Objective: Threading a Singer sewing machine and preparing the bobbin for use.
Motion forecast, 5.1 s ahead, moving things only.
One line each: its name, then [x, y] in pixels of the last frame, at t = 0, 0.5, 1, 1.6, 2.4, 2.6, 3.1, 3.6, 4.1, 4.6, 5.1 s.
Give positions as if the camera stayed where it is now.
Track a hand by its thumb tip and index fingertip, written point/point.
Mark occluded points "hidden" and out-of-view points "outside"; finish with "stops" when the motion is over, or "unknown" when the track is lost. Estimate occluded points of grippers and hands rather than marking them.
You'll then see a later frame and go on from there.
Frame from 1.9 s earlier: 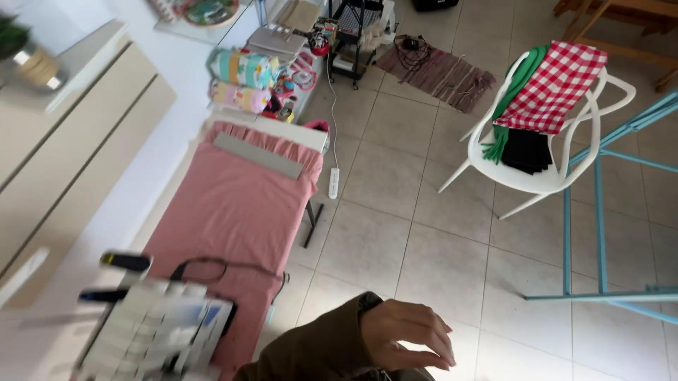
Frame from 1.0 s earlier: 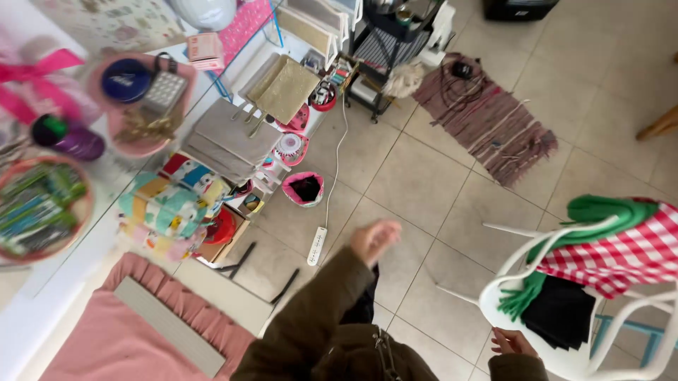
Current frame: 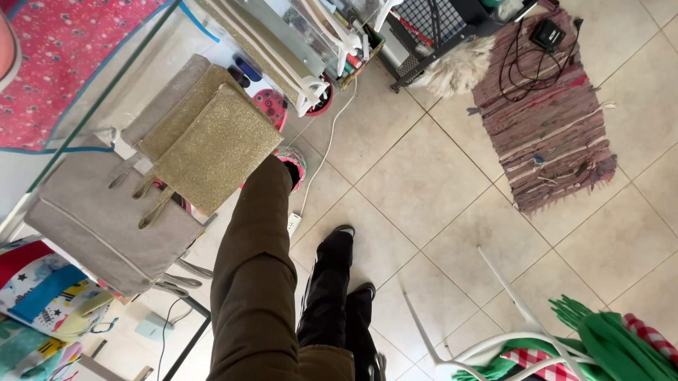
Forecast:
pink heart-shaped tray: [269, 108] [290, 143] [300, 261] outside [49, 334] [22, 323] outside stops
orange thread bobbin: hidden hidden hidden hidden hidden hidden [63, 280] [61, 270] [106, 264] [100, 263] [85, 271]
left hand: [283, 137]/[270, 130] [277, 139]/[262, 135] [313, 248]/[301, 244] [232, 334]/[218, 335] [131, 301]/[118, 303] [116, 292]/[103, 297] [95, 295]/[95, 296] [97, 293]/[96, 293] [90, 293]/[90, 293] stops

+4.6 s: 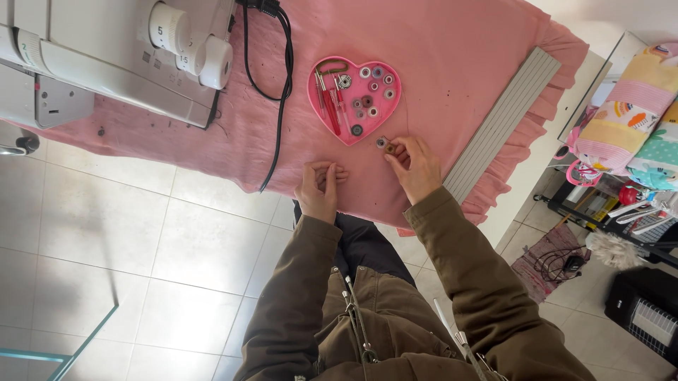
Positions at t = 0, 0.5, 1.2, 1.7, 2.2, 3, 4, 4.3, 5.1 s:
grey-green thread bobbin: [389, 93] [389, 93] [389, 93] [386, 94] [412, 119] hidden [397, 125] stops
grey thread bobbin: [389, 79] [389, 79] [389, 79] [389, 79] [389, 79] [392, 95] [417, 127] [413, 128] [405, 131]
magenta thread bobbin: [373, 86] [373, 86] [373, 86] [373, 86] [373, 86] [373, 86] [373, 86] [399, 95] [404, 116]
right hand: [385, 157]/[393, 145] [383, 158]/[390, 139] [392, 150]/[396, 125] [382, 102]/[393, 85] [411, 122]/[419, 110] [388, 99]/[391, 80] [416, 132]/[420, 115] [395, 99]/[397, 83] [406, 117]/[405, 105]

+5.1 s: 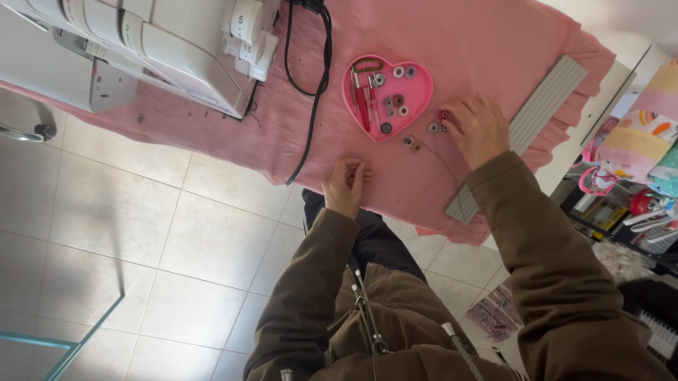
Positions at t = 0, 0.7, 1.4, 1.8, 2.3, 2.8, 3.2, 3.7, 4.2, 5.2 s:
magenta thread bobbin: [444, 114] hidden hidden [437, 133] stops
dark red thread bobbin: [397, 101] [397, 101] [406, 100] [450, 100] [455, 121] [444, 138] stops
cream thread bobbin: [403, 110] [400, 113] hidden hidden hidden [460, 134] [457, 136] [458, 137] [463, 140] outside
left hand: [363, 167]/[361, 166] [362, 168]/[360, 168] [362, 170]/[360, 169] [362, 171]/[360, 170] [362, 172]/[360, 170] [364, 173]/[362, 172] [364, 175]/[362, 174] [365, 174]/[363, 173] [368, 176]/[366, 174] outside
right hand: [446, 122]/[446, 109] [399, 120]/[395, 96] [405, 108]/[404, 90] [447, 111]/[447, 94] [456, 127]/[454, 114] [456, 140]/[463, 113] [459, 145]/[470, 120] [460, 141]/[468, 135] [459, 146]/[471, 137] outside

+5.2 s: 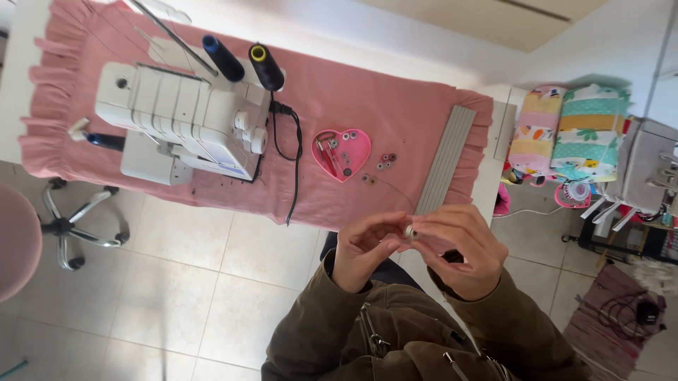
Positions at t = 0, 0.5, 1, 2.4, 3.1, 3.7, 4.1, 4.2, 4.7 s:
cream thread bobbin: [409, 232] outside outside outside outside outside outside outside outside
left hand: [397, 244]/[401, 215] outside outside outside outside outside outside outside outside
right hand: [411, 235]/[420, 221] outside/[437, 367] outside outside outside outside outside outside outside

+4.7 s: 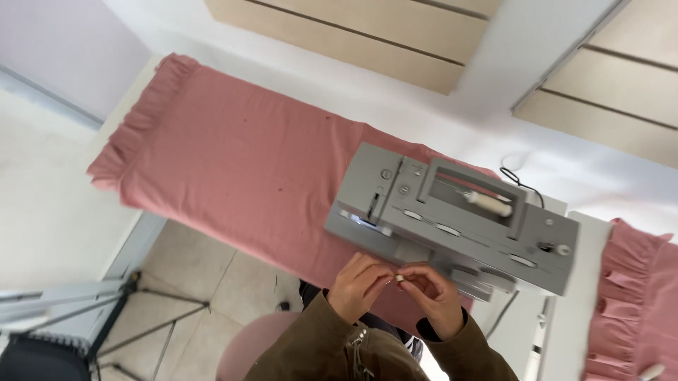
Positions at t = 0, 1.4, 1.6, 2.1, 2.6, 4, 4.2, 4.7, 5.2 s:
cream thread bobbin: [399, 278] [278, 332] [297, 264] [356, 190] [360, 187] [361, 179] stops
clear plastic bobbin cover: hidden hidden hidden hidden hidden hidden hidden [388, 199] [364, 187]
left hand: [386, 276]/[388, 268] [287, 325]/[292, 320] [299, 274]/[303, 269] [355, 185]/[354, 185] [350, 189]/[351, 189] [348, 137]/[351, 134] [346, 139]/[349, 136] [338, 128]/[344, 126] [335, 127]/[338, 125]
right hand: [404, 284]/[401, 272] [294, 331]/[296, 319] [314, 273]/[317, 262] [366, 190]/[369, 187] [378, 196]/[371, 187] [413, 207]/[416, 200] [419, 200]/[418, 192] [390, 205]/[398, 194] [366, 198]/[366, 187]

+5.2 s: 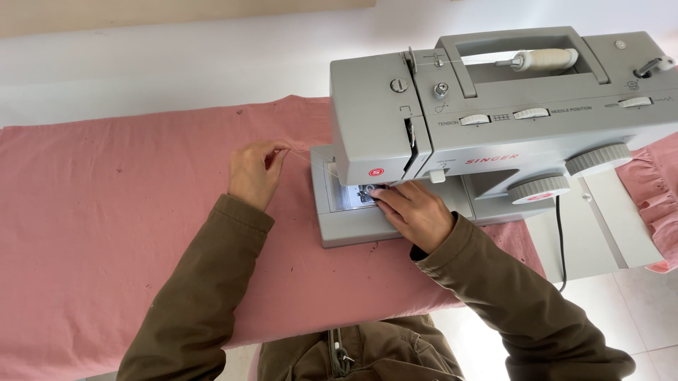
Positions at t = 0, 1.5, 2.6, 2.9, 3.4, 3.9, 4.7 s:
left hand: [285, 151]/[286, 147] [367, 242]/[372, 203] [369, 239]/[370, 202] [367, 236]/[367, 197] [365, 236]/[367, 194] [365, 238]/[366, 193] [345, 242]/[340, 192]
right hand: [382, 204]/[375, 192] [390, 217]/[387, 189] [386, 210]/[383, 189] [387, 213]/[383, 188] [404, 207]/[405, 176] [406, 211]/[400, 182] [389, 210]/[387, 183]

